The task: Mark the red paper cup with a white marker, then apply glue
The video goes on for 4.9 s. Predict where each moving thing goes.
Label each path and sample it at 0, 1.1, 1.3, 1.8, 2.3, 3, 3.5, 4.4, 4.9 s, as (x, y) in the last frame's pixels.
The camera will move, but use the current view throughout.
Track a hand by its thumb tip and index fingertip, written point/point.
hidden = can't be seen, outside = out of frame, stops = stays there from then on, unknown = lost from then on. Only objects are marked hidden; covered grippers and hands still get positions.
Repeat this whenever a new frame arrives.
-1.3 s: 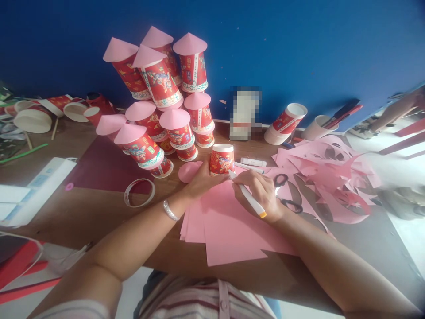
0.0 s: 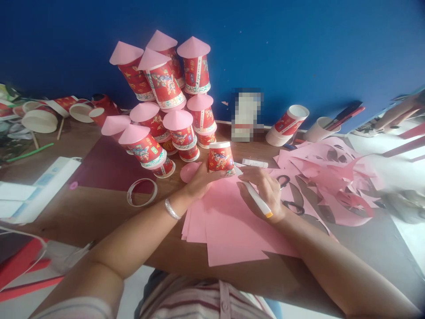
white marker with orange end: (256, 195) (250, 196) (249, 198) stops
left hand: (232, 171)/(230, 166) (230, 171)/(229, 160) (235, 173)/(230, 166) (233, 174)/(228, 167) (234, 177)/(227, 163) stops
right hand: (241, 182)/(238, 180) (237, 185)/(233, 182) (234, 187)/(232, 183) (234, 186)/(232, 184) stops

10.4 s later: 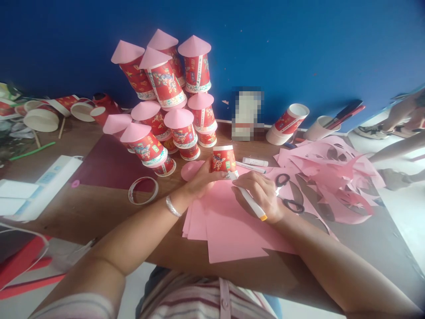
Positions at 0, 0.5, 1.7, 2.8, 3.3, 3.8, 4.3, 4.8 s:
left hand: (232, 174)/(230, 163) (225, 169)/(227, 161) (239, 176)/(229, 165) stops

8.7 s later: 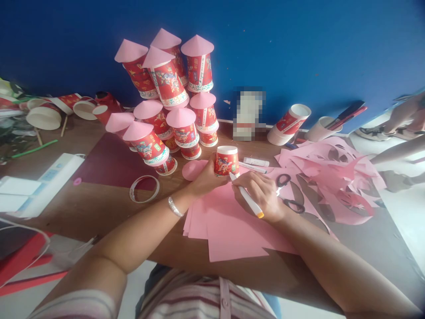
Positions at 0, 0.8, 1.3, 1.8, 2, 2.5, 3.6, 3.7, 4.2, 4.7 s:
left hand: (237, 176)/(227, 161) (235, 172)/(230, 159) (235, 173)/(229, 163) (234, 172)/(230, 162) (233, 172)/(228, 162) (234, 174)/(228, 164) (229, 169)/(228, 162) (227, 168)/(227, 160) (230, 171)/(229, 163) (230, 172)/(229, 165)

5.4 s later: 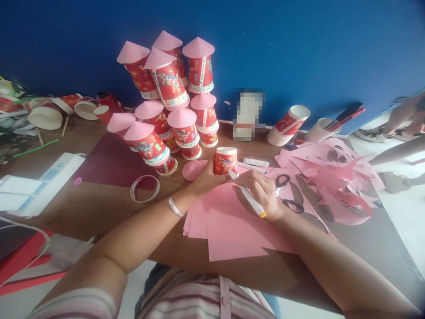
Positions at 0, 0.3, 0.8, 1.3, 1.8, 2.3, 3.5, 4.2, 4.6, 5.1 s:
white marker with orange end: (248, 196) (248, 196) (248, 196) (250, 195) (249, 194) (249, 194) (251, 185) (270, 159) (257, 168) (258, 169)
right hand: (236, 185)/(232, 183) (235, 185)/(232, 184) (235, 184)/(233, 184) (237, 184)/(234, 184) (237, 184)/(233, 183) (237, 183)/(234, 183) (240, 182)/(232, 172) (264, 151)/(260, 154) (242, 165)/(243, 162) (246, 166)/(239, 159)

